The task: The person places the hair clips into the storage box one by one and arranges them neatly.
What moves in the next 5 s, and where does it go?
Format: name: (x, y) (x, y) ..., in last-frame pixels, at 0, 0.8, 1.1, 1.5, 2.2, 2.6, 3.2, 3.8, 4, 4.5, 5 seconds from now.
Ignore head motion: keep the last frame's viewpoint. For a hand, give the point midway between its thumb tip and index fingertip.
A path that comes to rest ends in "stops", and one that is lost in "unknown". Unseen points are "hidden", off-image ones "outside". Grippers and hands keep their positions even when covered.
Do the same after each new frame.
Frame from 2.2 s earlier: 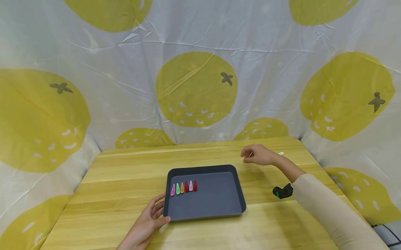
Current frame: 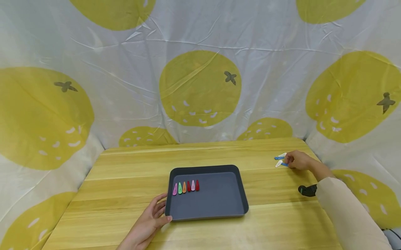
blue hair clip: (284, 165) (277, 161) (259, 156) (242, 159) (224, 168) (214, 171) (202, 184) stops
right hand: (284, 166) (274, 162) (256, 156) (237, 158) (219, 165) (207, 168) (195, 180) stops

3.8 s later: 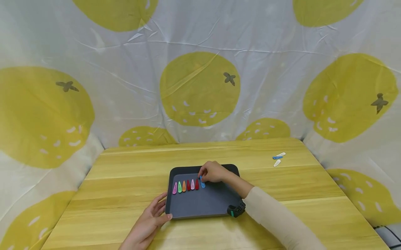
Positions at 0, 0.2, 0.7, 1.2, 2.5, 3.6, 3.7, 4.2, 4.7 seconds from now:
right hand: (196, 180) (195, 181) (195, 182) (197, 180) (229, 160) (268, 159) (269, 160) (272, 165) (273, 167)

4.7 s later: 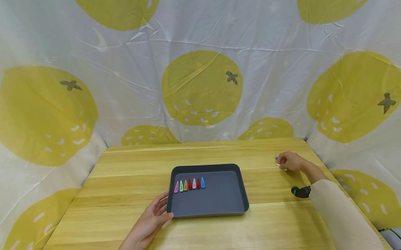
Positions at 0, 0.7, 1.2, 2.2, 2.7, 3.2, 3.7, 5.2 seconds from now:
white hair clip: (279, 165) (278, 165) (269, 162) (239, 158) (222, 165) (207, 175) (208, 183) (207, 183)
right hand: (275, 167) (272, 165) (264, 162) (235, 157) (217, 163) (201, 173) (202, 181) (208, 178)

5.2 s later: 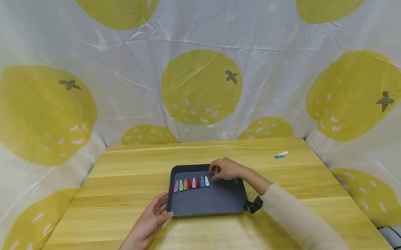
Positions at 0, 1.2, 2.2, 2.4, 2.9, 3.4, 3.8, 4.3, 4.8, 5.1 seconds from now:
blue hair clip: (279, 156) (279, 156) (279, 156) (279, 156) (279, 156) (278, 156) (279, 156) (277, 156) (270, 157) (265, 156)
right hand: (207, 177) (242, 156) (276, 152) (281, 155) (281, 157) (280, 157) (281, 159) (277, 158) (269, 156) (263, 155)

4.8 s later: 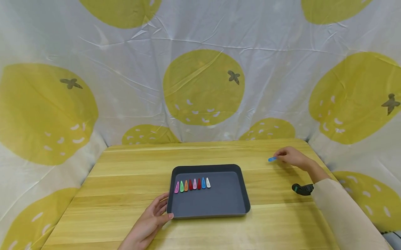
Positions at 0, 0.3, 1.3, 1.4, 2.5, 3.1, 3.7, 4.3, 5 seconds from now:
blue hair clip: (273, 159) (267, 158) (236, 166) (231, 172) (214, 186) stops
right hand: (271, 158) (265, 157) (234, 165) (229, 170) (208, 183) (207, 180) (210, 177) (220, 171) (235, 162)

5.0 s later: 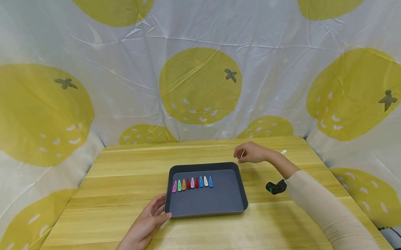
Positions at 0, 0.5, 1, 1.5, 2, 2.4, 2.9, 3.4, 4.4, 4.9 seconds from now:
white hair clip: (284, 152) (284, 152) (284, 152) (281, 154) (279, 155) (277, 156) (273, 157) (265, 156) (244, 161) (231, 165)
right hand: (233, 160) (250, 150) (268, 148) (276, 153) (277, 156) (273, 157) (269, 156) (261, 155) (239, 160) (226, 164)

